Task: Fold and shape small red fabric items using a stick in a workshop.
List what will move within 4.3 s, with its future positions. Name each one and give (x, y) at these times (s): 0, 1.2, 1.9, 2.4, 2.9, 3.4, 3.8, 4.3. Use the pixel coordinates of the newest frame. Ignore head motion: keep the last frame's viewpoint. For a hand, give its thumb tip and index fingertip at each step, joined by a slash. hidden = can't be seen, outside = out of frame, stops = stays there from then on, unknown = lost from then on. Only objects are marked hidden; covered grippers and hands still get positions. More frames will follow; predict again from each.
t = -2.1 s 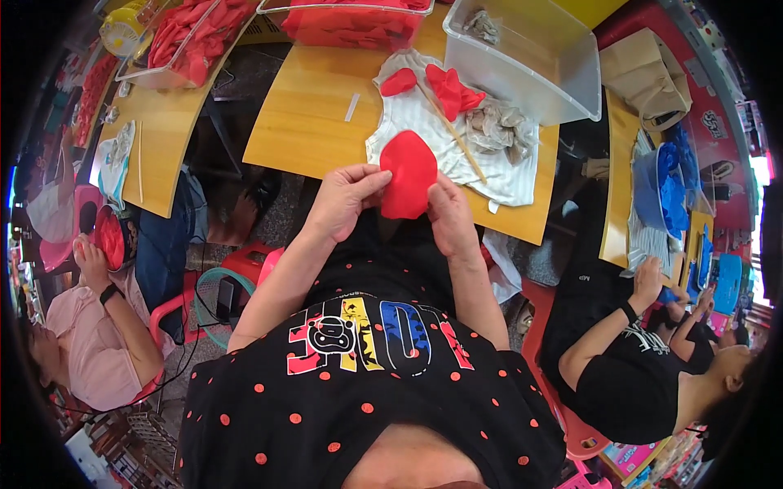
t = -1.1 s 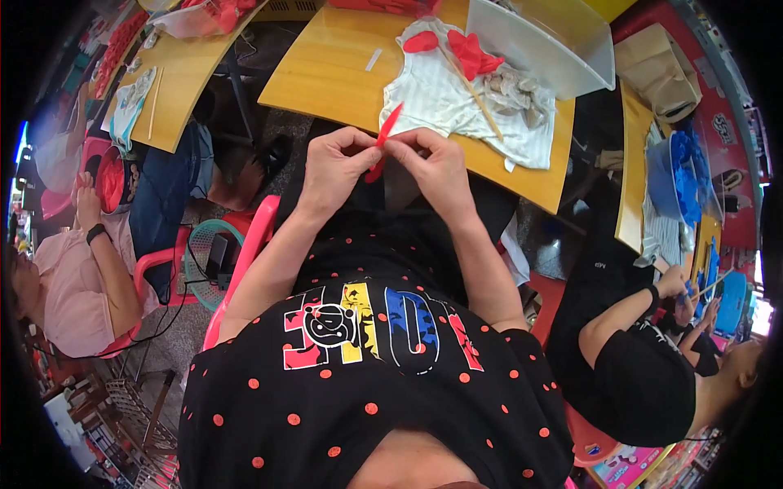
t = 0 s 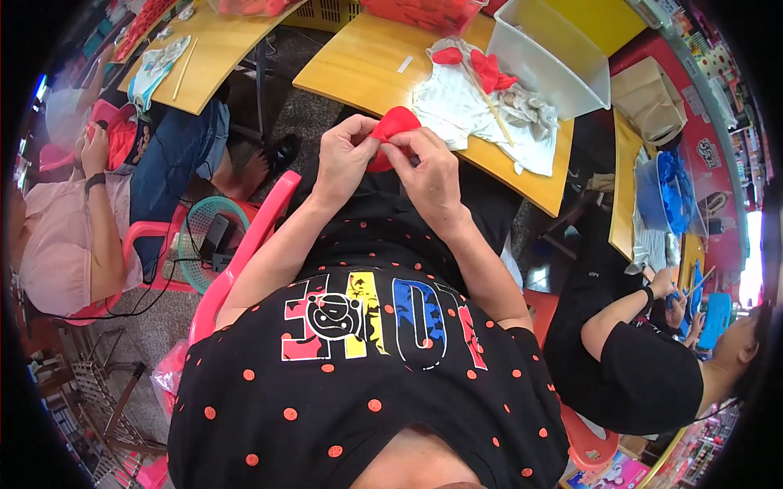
small red fabric piece: (393, 128) (374, 139) (376, 165) (396, 163) (391, 157) (384, 151) (360, 134) (377, 147)
left hand: (382, 134)/(386, 130) (377, 141)/(379, 128) (376, 148)/(376, 143) (382, 146)/(395, 139) (385, 142)/(388, 135) (384, 151)/(386, 142) (359, 139)/(361, 132) (378, 144)/(381, 138)
right hand: (390, 148)/(397, 142) (379, 155)/(386, 149) (386, 146)/(390, 141) (395, 143)/(395, 140) (397, 142)/(396, 144) (395, 144)/(398, 143) (385, 147)/(384, 151) (393, 143)/(396, 139)

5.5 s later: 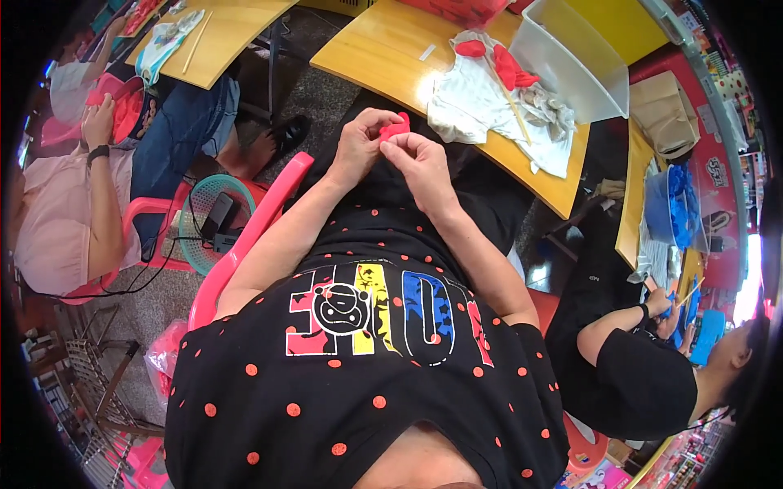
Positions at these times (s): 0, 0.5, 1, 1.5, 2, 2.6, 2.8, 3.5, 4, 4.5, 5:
right hand: (387, 145)/(386, 149) (407, 136)/(414, 125) (401, 139)/(406, 133) (415, 131)/(416, 121) (416, 132)/(417, 123) (400, 139)/(403, 132) (404, 135)/(408, 126) (403, 138)/(407, 133) (402, 137)/(405, 132) (419, 127)/(421, 123) (417, 127)/(412, 127)

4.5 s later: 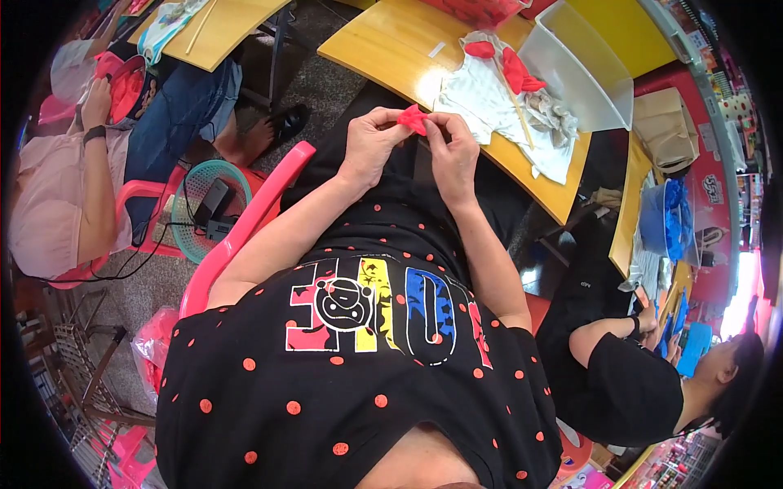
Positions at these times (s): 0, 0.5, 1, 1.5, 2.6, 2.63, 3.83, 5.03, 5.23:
left hand: (412, 123)/(414, 118) (408, 124)/(420, 121) (399, 110)/(407, 112) (393, 114)/(402, 119) (400, 107)/(405, 110) (402, 108)/(406, 111) (404, 115)/(409, 120) (395, 115)/(402, 118) (407, 128)/(409, 132)
right hand: (424, 124)/(427, 119) (423, 123)/(417, 123) (413, 128)/(411, 126) (412, 131)/(411, 126) (422, 126)/(426, 123) (420, 126)/(425, 123) (416, 129)/(418, 120) (413, 135)/(410, 133) (421, 128)/(418, 122)

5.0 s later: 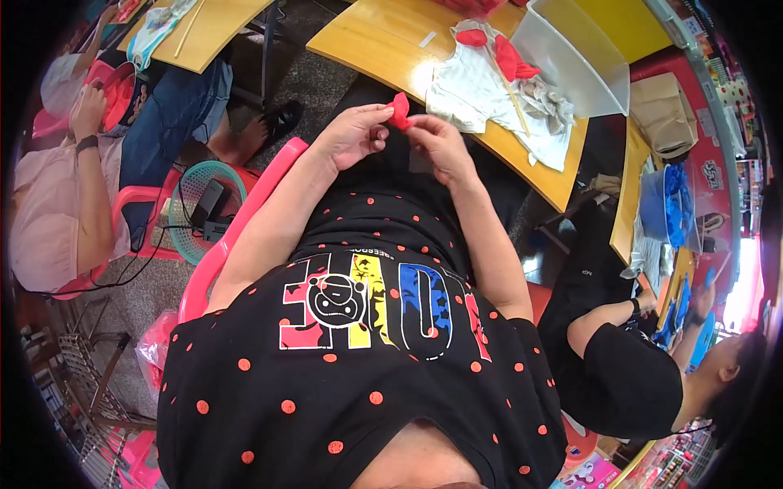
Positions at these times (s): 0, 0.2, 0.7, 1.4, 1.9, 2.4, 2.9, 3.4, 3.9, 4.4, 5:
small red fabric piece: (399, 111) (408, 125) (404, 123) (396, 109) (402, 106) (411, 112) (407, 114) (407, 102) (420, 134) (417, 125) (397, 134)
left hand: (388, 107)/(395, 109) (400, 120)/(403, 123) (393, 107)/(403, 114) (376, 95)/(382, 101) (398, 111)/(397, 102) (396, 111)/(393, 108) (379, 107)/(385, 107) (383, 88)/(400, 90) (407, 123)/(415, 108) (394, 103)/(400, 92) (399, 108)/(404, 110)
right hand: (407, 126)/(404, 124) (415, 119)/(412, 113) (424, 110)/(414, 108) (419, 115)/(412, 121) (415, 115)/(406, 118) (433, 109)/(429, 104) (432, 115)/(419, 105) (427, 115)/(421, 96) (431, 112)/(421, 114) (438, 105)/(428, 103) (513, 97)/(513, 96)

